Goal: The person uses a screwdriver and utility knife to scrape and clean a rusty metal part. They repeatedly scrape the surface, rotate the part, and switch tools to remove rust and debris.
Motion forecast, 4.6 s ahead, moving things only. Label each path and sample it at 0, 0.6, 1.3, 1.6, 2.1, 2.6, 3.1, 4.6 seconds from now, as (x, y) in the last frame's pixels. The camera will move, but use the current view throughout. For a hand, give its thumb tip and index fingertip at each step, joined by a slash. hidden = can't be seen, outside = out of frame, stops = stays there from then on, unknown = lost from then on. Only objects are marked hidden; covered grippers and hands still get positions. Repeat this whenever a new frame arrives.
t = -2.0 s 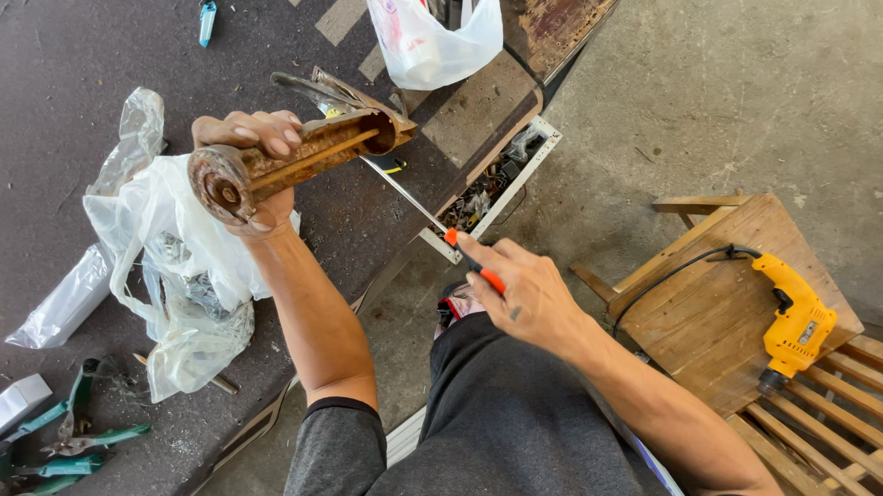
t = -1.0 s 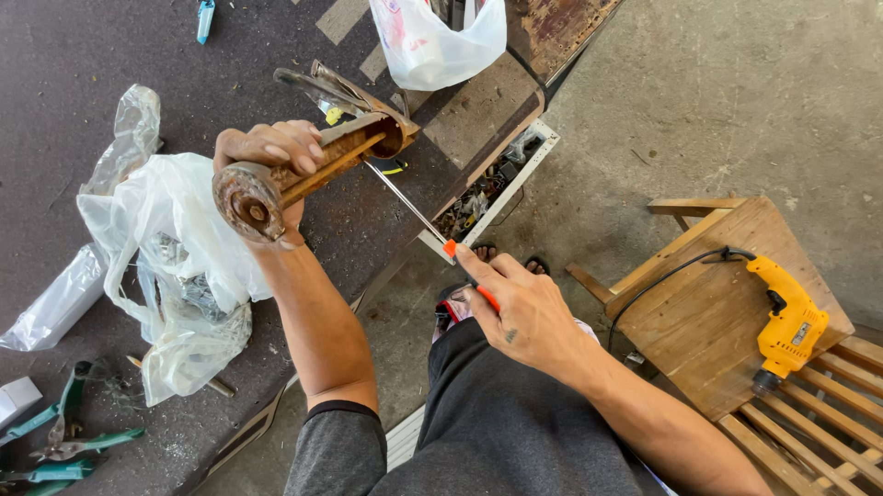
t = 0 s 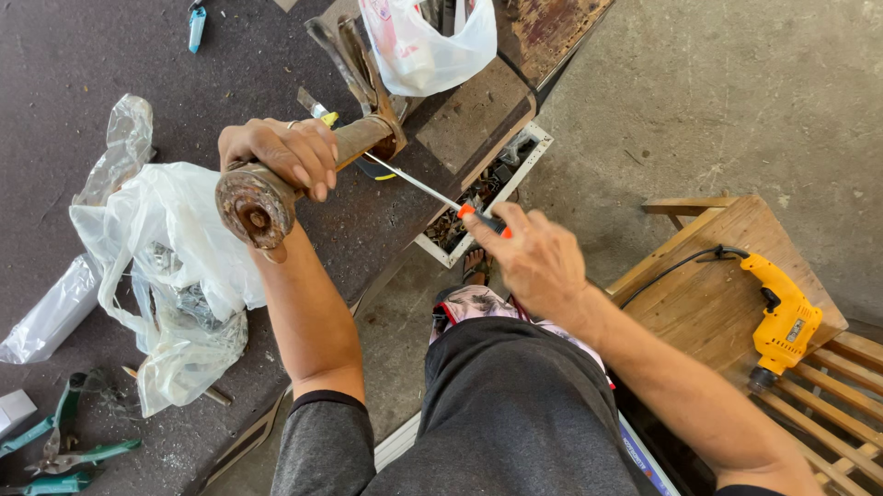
rusty metal caulking gun: (342, 149) (346, 140) (347, 135) (334, 136) (335, 128) (350, 129) (353, 149) (404, 127)
orange and black screwdriver: (457, 208) (475, 182) (479, 188) (475, 187) (452, 210) (472, 187) (485, 190) (480, 210)
left hand: (272, 215)/(296, 177) (272, 223)/(300, 172) (290, 245)/(323, 162) (247, 194)/(296, 157) (271, 209)/(286, 125) (285, 222)/(309, 139) (342, 227)/(383, 150) (418, 199)/(447, 116)
right hand: (506, 231)/(464, 214) (539, 210)/(485, 190) (515, 223)/(487, 194) (516, 220)/(485, 193) (479, 251)/(462, 209) (509, 225)/(480, 193) (528, 227)/(494, 196) (510, 244)/(496, 214)

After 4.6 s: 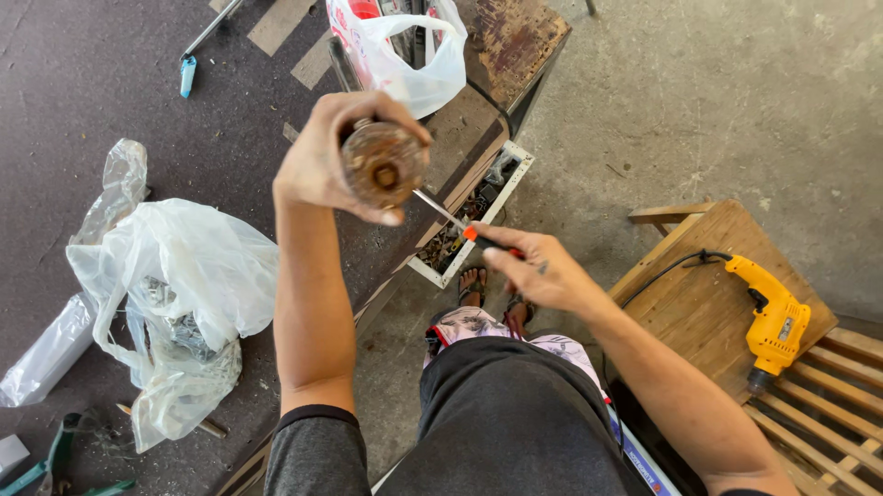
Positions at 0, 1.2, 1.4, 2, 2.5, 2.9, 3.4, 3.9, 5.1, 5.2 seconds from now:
rusty metal caulking gun: (379, 152) (412, 79) (438, 89) (419, 142) (409, 139) (334, 170) (328, 177) (326, 182) (330, 170) (327, 170)
orange and black screwdriver: (462, 227) (487, 214) (501, 200) (476, 227) (473, 222) (456, 220) (448, 239) (452, 232) (431, 215) (438, 211)
left hand: (396, 218)/(419, 140) (459, 118)/(434, 49) (480, 136)/(460, 63) (441, 203)/(446, 117) (429, 196)/(433, 116) (295, 179)/(333, 161) (312, 263)/(352, 182) (313, 251)/(338, 165) (305, 226)/(325, 130) (303, 251)/(358, 174)
right hand: (493, 258)/(479, 230) (515, 238)/(503, 217) (534, 220)/(517, 200) (497, 254)/(486, 221) (494, 245)/(483, 220) (482, 237)/(466, 218) (475, 271)/(463, 247) (474, 255)/(462, 225) (449, 230)/(437, 214) (458, 230)/(446, 211)

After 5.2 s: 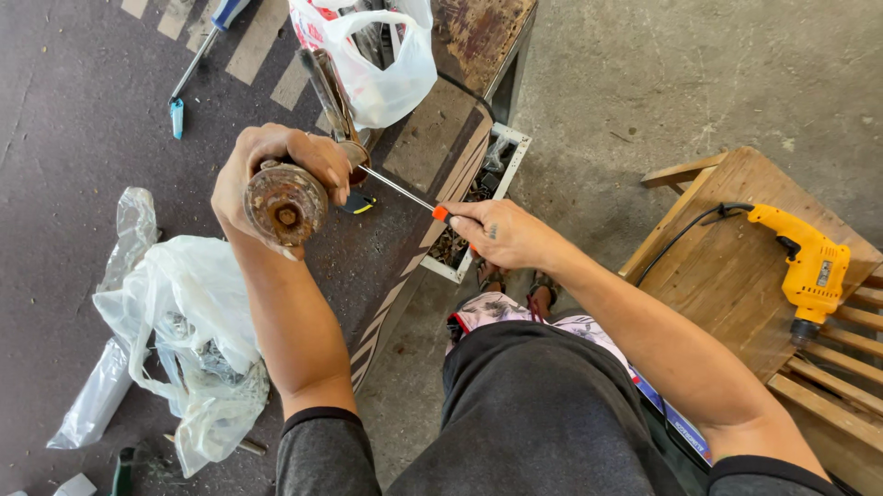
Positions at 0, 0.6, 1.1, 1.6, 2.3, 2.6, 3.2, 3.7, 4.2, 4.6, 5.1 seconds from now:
rusty metal caulking gun: (304, 186) (305, 181) (303, 184) (337, 189) (320, 171) (329, 172) (319, 150) (327, 164) (334, 196) (296, 183) (309, 202)
orange and black screwdriver: (432, 208) (428, 212) (441, 220) (451, 234) (452, 215) (435, 212) (429, 210) (438, 211) (456, 182) (421, 232) (430, 200)
left hand: (293, 267)/(334, 185) (290, 260)/(324, 179) (294, 259)/(329, 179) (348, 247)/(370, 174) (326, 238)/(354, 155) (331, 242)/(362, 161) (326, 222)/(353, 140) (330, 230)/(360, 154) (329, 266)/(372, 199) (280, 250)/(315, 174) (303, 279)/(338, 203)
right hand: (454, 223)/(441, 206) (448, 226)/(436, 206) (460, 234)/(449, 214) (475, 254)/(461, 224) (474, 228)/(460, 214) (461, 225)/(451, 208) (458, 224)/(448, 210) (459, 222)/(446, 212) (478, 184)/(470, 181) (439, 235)/(427, 235) (453, 218)/(432, 189)

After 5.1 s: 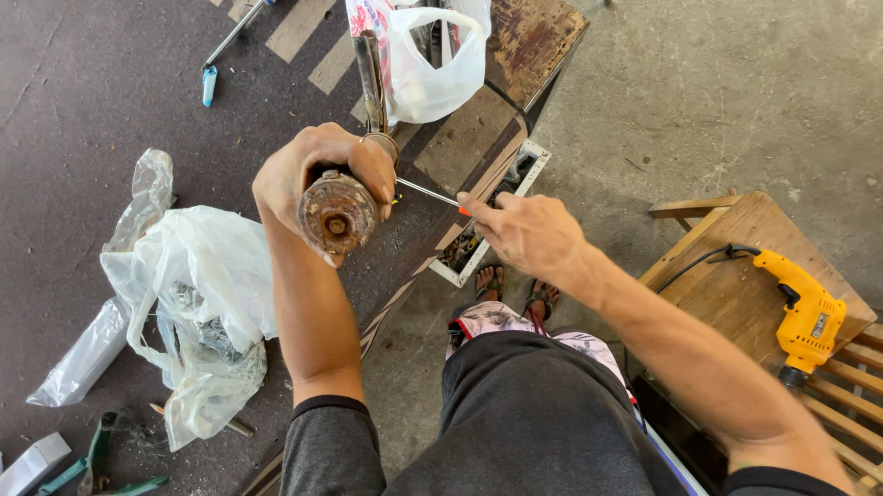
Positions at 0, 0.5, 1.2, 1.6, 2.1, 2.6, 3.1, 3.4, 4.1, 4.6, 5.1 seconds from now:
rusty metal caulking gun: (348, 193) (341, 194) (350, 198) (337, 166) (295, 142) (318, 188) (298, 184) (318, 186) (311, 185) (320, 195) (299, 184)
orange and black screwdriver: (457, 204) (462, 174) (467, 166) (456, 177) (442, 164) (447, 153) (453, 187) (460, 162) (452, 165) (466, 148) (469, 163)
left hand: (330, 269)/(377, 198) (306, 280)/(365, 218) (317, 281)/(379, 221) (260, 270)/(316, 224) (275, 157)/(225, 83) (312, 223)/(296, 181) (271, 218)/(258, 187) (325, 222)/(318, 190) (314, 217)/(307, 189) (337, 217)/(335, 190) (296, 211)/(289, 183)
right hand: (477, 226)/(459, 194) (504, 185)/(470, 169) (506, 172)/(500, 161) (489, 188)/(476, 174) (476, 176)/(479, 168) (476, 159)/(472, 142) (477, 200)/(478, 186) (504, 170)/(505, 153) (486, 171)/(491, 154) (520, 148)/(507, 140) (513, 180)/(486, 162)

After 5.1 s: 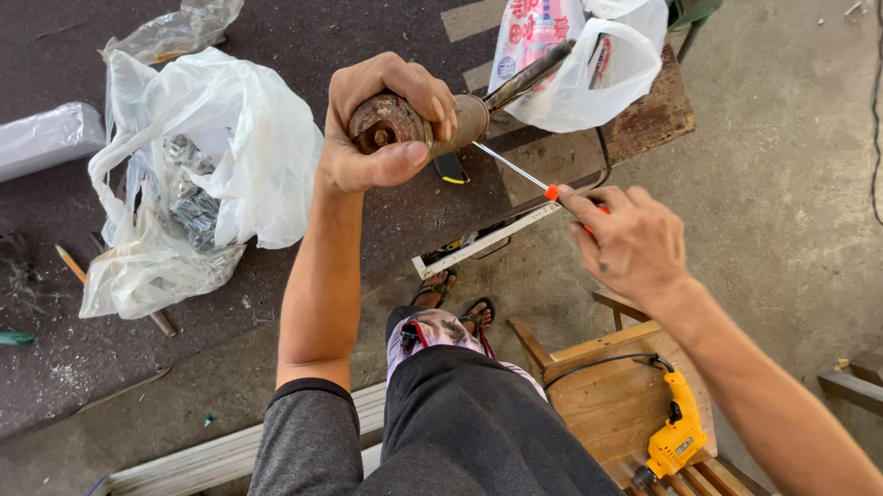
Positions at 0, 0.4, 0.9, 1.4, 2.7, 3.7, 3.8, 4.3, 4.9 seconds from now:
rusty metal caulking gun: (435, 124) (439, 122) (438, 125) (434, 117) (445, 108) (501, 128) (481, 119) (514, 127) (440, 104)
orange and black screwdriver: (545, 187) (567, 166) (553, 180) (524, 198) (541, 185) (584, 154) (573, 156) (590, 158) (568, 149)
left hand: (416, 149)/(423, 117) (412, 154)/(421, 121) (405, 146)/(417, 117) (406, 111)/(411, 77) (465, 115)/(473, 84) (529, 153)/(534, 129) (514, 138)/(517, 113) (539, 154)/(545, 130) (468, 125)/(468, 100)
right hand: (576, 225)/(561, 196) (634, 190)/(586, 167) (600, 211)/(570, 190) (546, 235)/(531, 191) (571, 214)/(548, 178) (650, 181)/(602, 151) (634, 184)/(591, 156) (647, 192)/(603, 164) (634, 182)/(587, 152)

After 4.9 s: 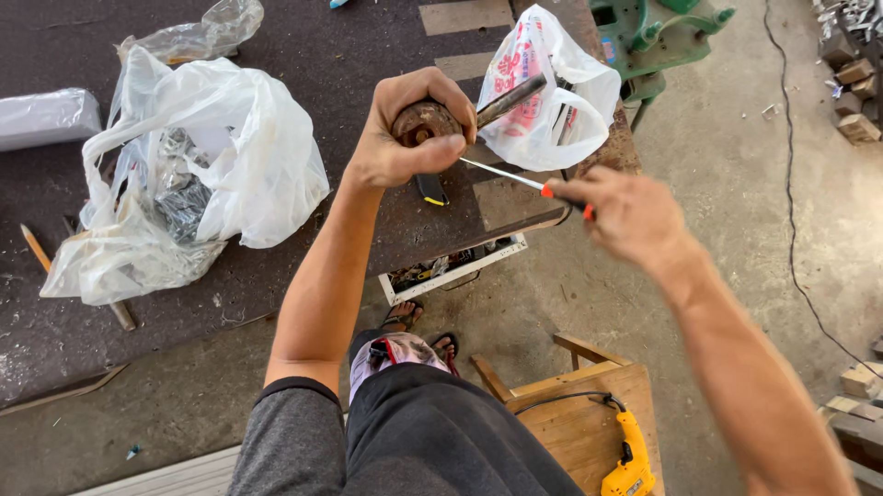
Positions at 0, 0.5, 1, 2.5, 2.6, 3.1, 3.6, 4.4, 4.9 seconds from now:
rusty metal caulking gun: (435, 125) (426, 103) (428, 97) (437, 124) (465, 142) (468, 139) (441, 124) (445, 121) (502, 185)
orange and black screwdriver: (538, 186) (503, 210) (490, 211) (511, 207) (533, 197) (544, 175) (482, 219) (482, 232) (673, 376)
left hand: (458, 145)/(459, 126) (431, 90)/(433, 73) (428, 70)/(427, 56) (465, 138)/(471, 126) (489, 167)/(497, 150) (492, 162)/(500, 144) (433, 106)/(432, 94) (446, 97)/(448, 85) (448, 137)/(454, 115)
right hand: (593, 219)/(555, 190) (533, 252)/(514, 205) (504, 256)/(503, 210) (518, 249)/(519, 200) (570, 245)/(551, 198) (596, 193)/(562, 175) (489, 259)/(494, 233) (485, 275)/(500, 244) (643, 415)/(673, 395)

